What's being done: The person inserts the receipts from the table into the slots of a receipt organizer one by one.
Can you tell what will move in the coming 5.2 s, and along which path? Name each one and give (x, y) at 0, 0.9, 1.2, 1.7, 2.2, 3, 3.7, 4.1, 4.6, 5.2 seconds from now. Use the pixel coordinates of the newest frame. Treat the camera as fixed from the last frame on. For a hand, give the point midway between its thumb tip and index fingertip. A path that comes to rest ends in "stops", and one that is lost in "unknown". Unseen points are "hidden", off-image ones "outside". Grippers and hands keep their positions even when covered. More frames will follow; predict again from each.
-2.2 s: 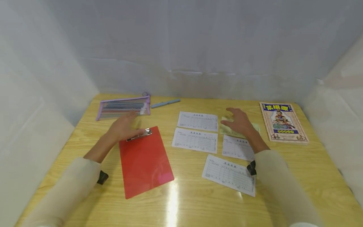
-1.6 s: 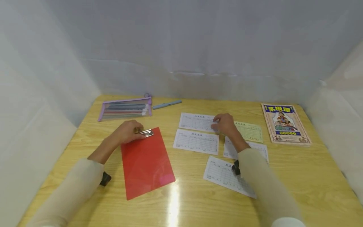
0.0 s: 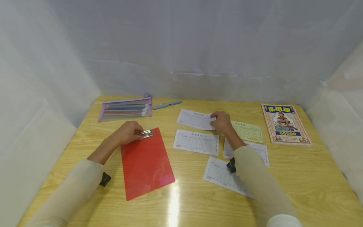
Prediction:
red clipboard with metal clip: (147, 163) (147, 163) (146, 163) (146, 163) (148, 173) (147, 166) (147, 163) stops
white paper receipt: (196, 120) (201, 115) (197, 111) (166, 130) (158, 154) (143, 151) (141, 147) stops
right hand: (205, 120) (203, 108) (194, 107) (172, 123) (168, 145) (156, 145) (156, 141) (155, 139) (155, 138) (154, 137)

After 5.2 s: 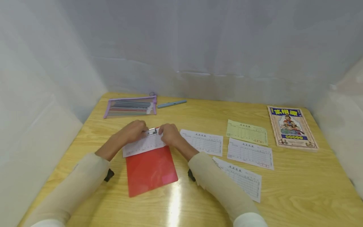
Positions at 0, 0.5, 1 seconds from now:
right hand: (158, 135) (168, 132) (199, 131)

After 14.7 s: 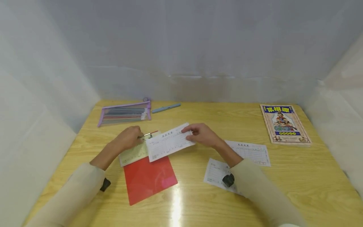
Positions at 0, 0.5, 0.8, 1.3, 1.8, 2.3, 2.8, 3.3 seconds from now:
white paper receipt: (171, 142) (153, 153) (146, 156) (142, 154) (143, 153) (142, 152) (142, 149) (142, 148)
right hand: (179, 134) (162, 143) (156, 146) (154, 146) (154, 145) (154, 143) (154, 141) (153, 140)

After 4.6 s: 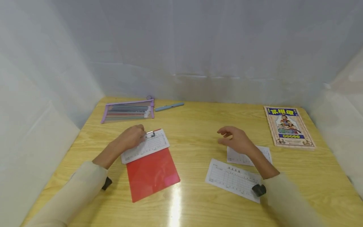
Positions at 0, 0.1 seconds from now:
right hand: (212, 135) (220, 137)

